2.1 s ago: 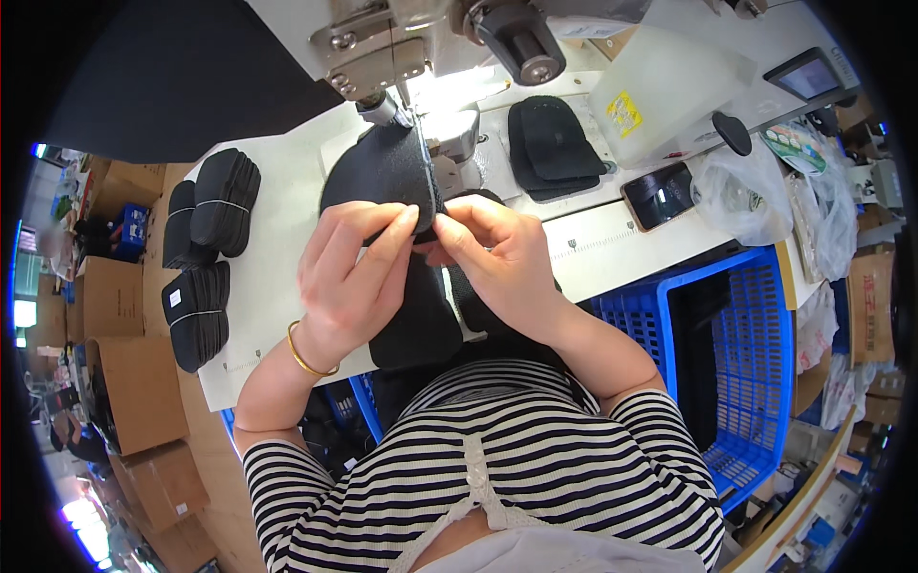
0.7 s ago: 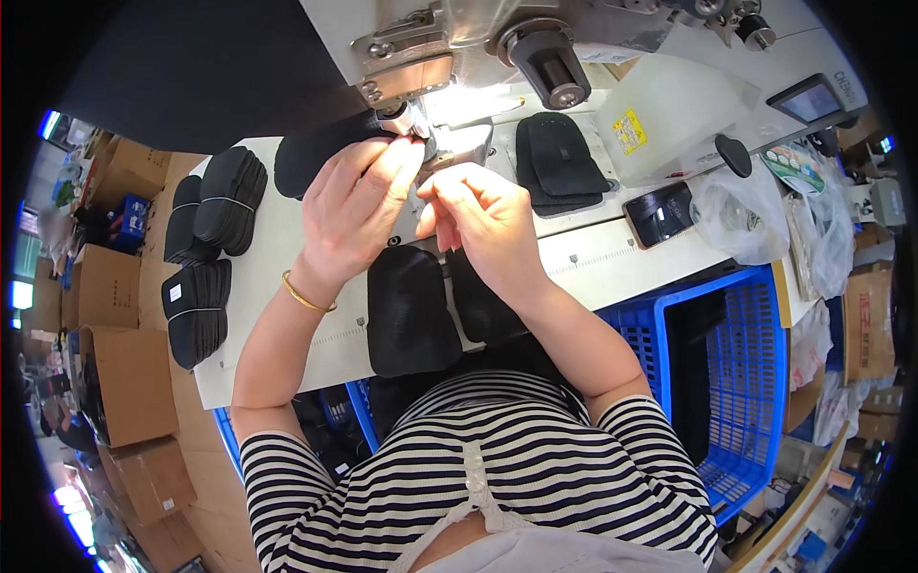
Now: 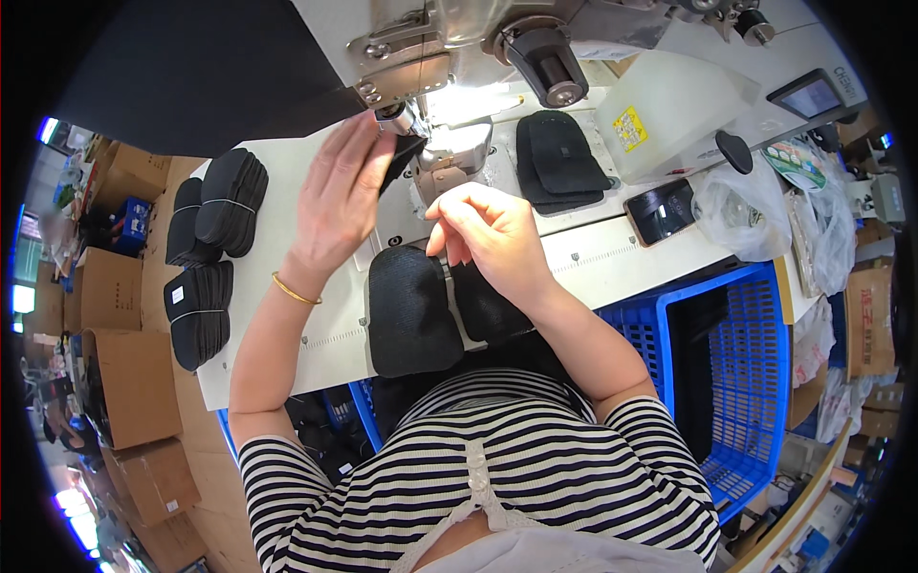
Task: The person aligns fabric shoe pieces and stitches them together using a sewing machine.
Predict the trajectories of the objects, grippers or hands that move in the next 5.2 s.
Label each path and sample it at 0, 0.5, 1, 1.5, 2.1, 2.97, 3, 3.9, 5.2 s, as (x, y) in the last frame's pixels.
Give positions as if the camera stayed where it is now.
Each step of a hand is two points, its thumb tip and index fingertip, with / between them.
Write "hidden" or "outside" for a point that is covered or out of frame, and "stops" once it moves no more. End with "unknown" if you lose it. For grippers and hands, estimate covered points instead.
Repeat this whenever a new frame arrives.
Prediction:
black layered fabric shoe piece: (399, 155) (376, 173) (372, 150) (368, 143) hidden hidden hidden hidden hidden
black fabric shoe piece: hidden hidden hidden hidden (410, 313) (388, 256) (380, 253) (385, 186) (385, 155)
black mesh shoe piece: hidden hidden hidden hidden (481, 264) (419, 207) (420, 208) hidden hidden
left hand: (370, 171)/(387, 134) (400, 232)/(420, 195) (418, 218)/(432, 174) (415, 202)/(423, 160) (313, 105)/(311, 91) (373, 240)/(369, 211) (364, 234)/(359, 207) (376, 114)/(359, 105) (405, 217)/(417, 186)
right hand: (442, 204)/(428, 218) (424, 222)/(418, 227) (436, 210)/(423, 218) (436, 196)/(423, 210) (483, 277)/(511, 223) (460, 269)/(447, 251) (462, 276)/(454, 257) (452, 194)/(435, 206) (428, 214)/(396, 202)

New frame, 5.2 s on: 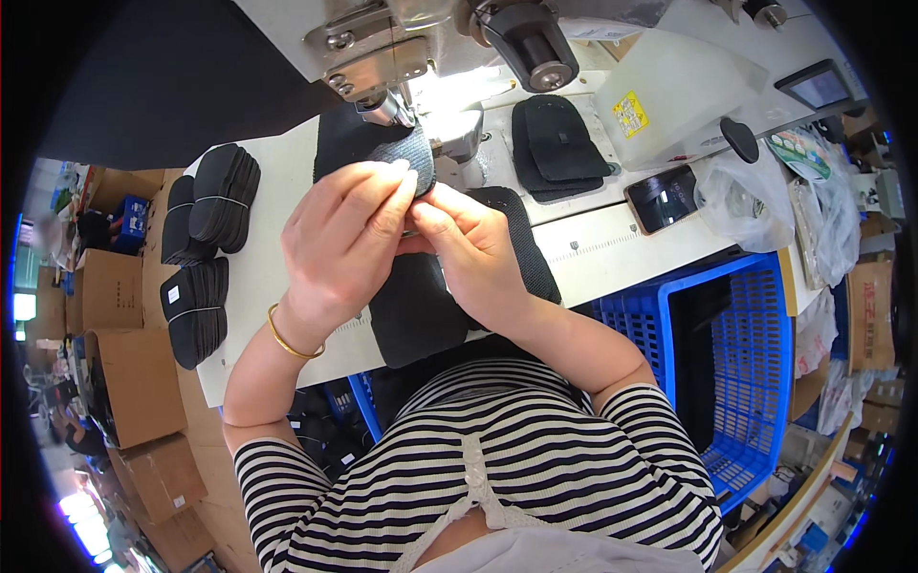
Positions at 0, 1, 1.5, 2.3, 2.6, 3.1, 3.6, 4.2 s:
black fabric shoe piece: (370, 148) (338, 125) (369, 161) (377, 178) (374, 177) (381, 185) (353, 156) (303, 147)
left hand: (393, 211)/(403, 179) (391, 180)/(406, 141) (361, 186)/(396, 143) (389, 243)/(404, 212) (391, 249)/(409, 212) (413, 260)/(431, 228) (398, 212)/(408, 179) (385, 162)/(395, 133)
right hand: (417, 207)/(384, 196) (405, 182)/(380, 149) (406, 184)/(383, 153) (435, 230)/(418, 235) (433, 229)/(414, 238) (444, 229)/(437, 241) (443, 180)/(429, 196) (438, 170)/(424, 181)

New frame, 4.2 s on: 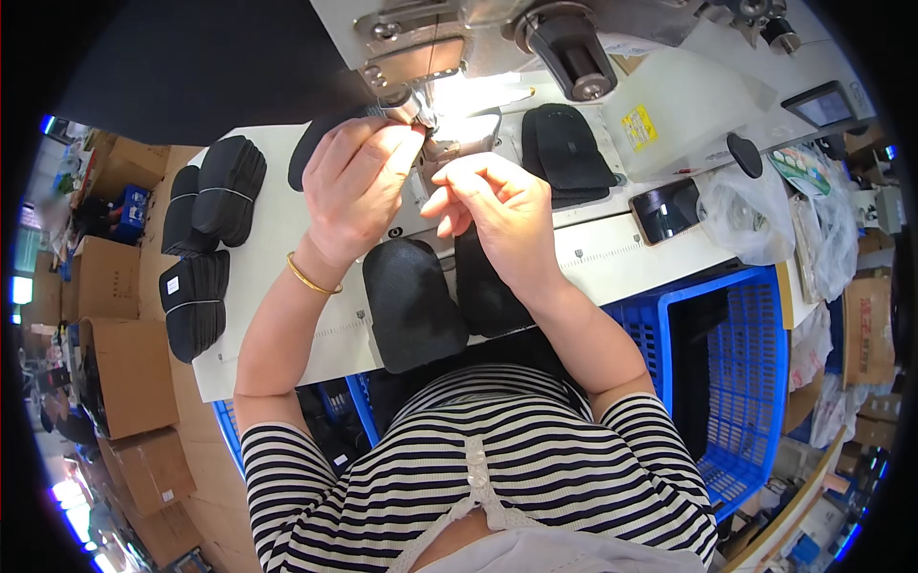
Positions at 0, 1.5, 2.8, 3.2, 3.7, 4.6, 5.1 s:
black fabric shoe piece: (318, 140) (384, 166) hidden hidden hidden hidden hidden
black fabric shoe piece: hidden hidden (408, 307) (416, 294) (413, 269) (379, 208) (390, 173)
black mesh shoe piece: hidden hidden (488, 257) (491, 259) (435, 195) hidden hidden
left hand: (399, 161)/(412, 132) (412, 224)/(435, 186) (342, 87)/(336, 96) (416, 295)/(365, 252) (399, 238)/(397, 218) (361, 178)/(348, 154) (371, 100)/(363, 90)
right hand: (452, 172)/(437, 182) (449, 206)/(431, 199) (493, 271)/(524, 214) (502, 263)/(525, 222) (479, 239)/(456, 226) (471, 255)/(455, 240) (466, 180)/(449, 207)

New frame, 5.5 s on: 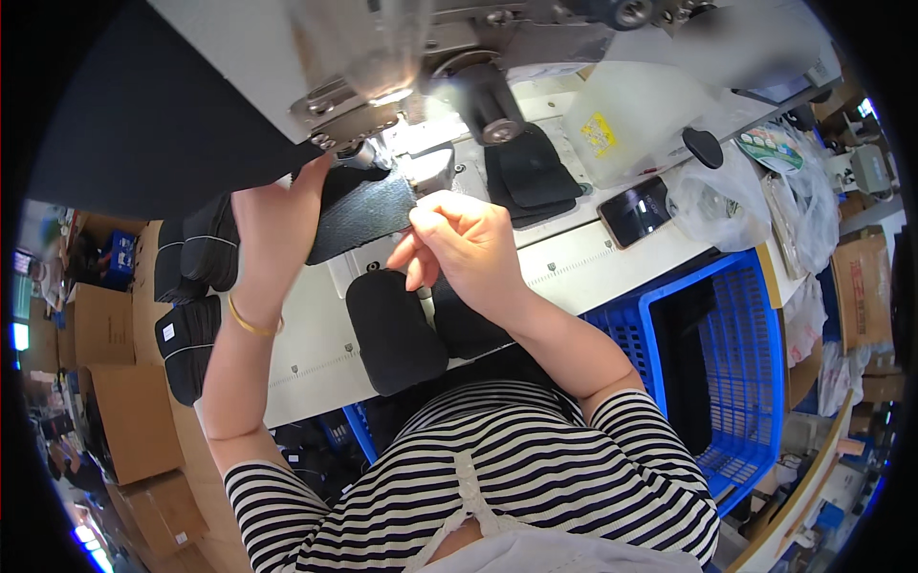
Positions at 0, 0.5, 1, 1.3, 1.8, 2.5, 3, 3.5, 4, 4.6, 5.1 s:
black fabric shoe piece: (359, 212) (364, 187) (339, 179) (318, 171) (322, 164) (348, 199) (355, 225) (336, 214) (288, 195) (347, 164) (336, 189)
left hand: (323, 163)/(305, 145) (377, 240)/(378, 211) (364, 244)/(373, 202) (362, 224)/(370, 183) (366, 219)/(373, 179) (370, 258)/(387, 216) (391, 297)/(405, 265) (388, 269)/(398, 234) (366, 223)/(374, 190) (369, 208)/(373, 173) (352, 242)/(376, 204)
right hand: (416, 216)/(405, 243) (402, 250)/(375, 222) (379, 249)/(358, 209) (372, 241)/(355, 187) (376, 246)/(360, 186) (404, 251)/(383, 231) (419, 270)/(410, 279) (425, 237)/(408, 258) (412, 206)/(396, 224) (408, 226)/(393, 238) (381, 246)/(387, 254)

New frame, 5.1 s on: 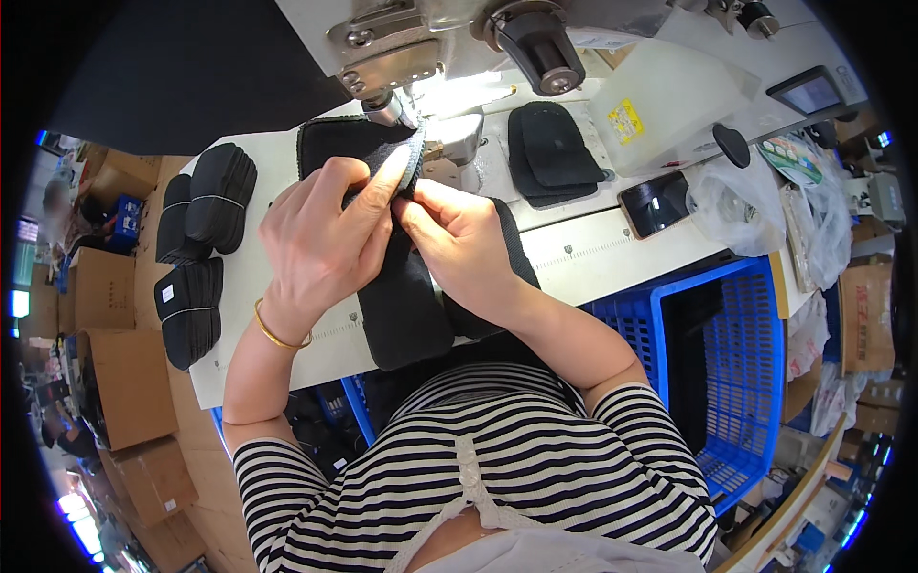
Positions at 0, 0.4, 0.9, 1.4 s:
black fabric shoe piece: (356, 146) (361, 169) (350, 133) (383, 176)
left hand: (368, 201)/(398, 162) (394, 229)/(411, 193) (397, 180)/(408, 148) (292, 144)/(304, 124)
right hand: (399, 209)/(403, 217) (419, 212)/(415, 223) (426, 181)/(413, 197) (453, 210)/(462, 181)

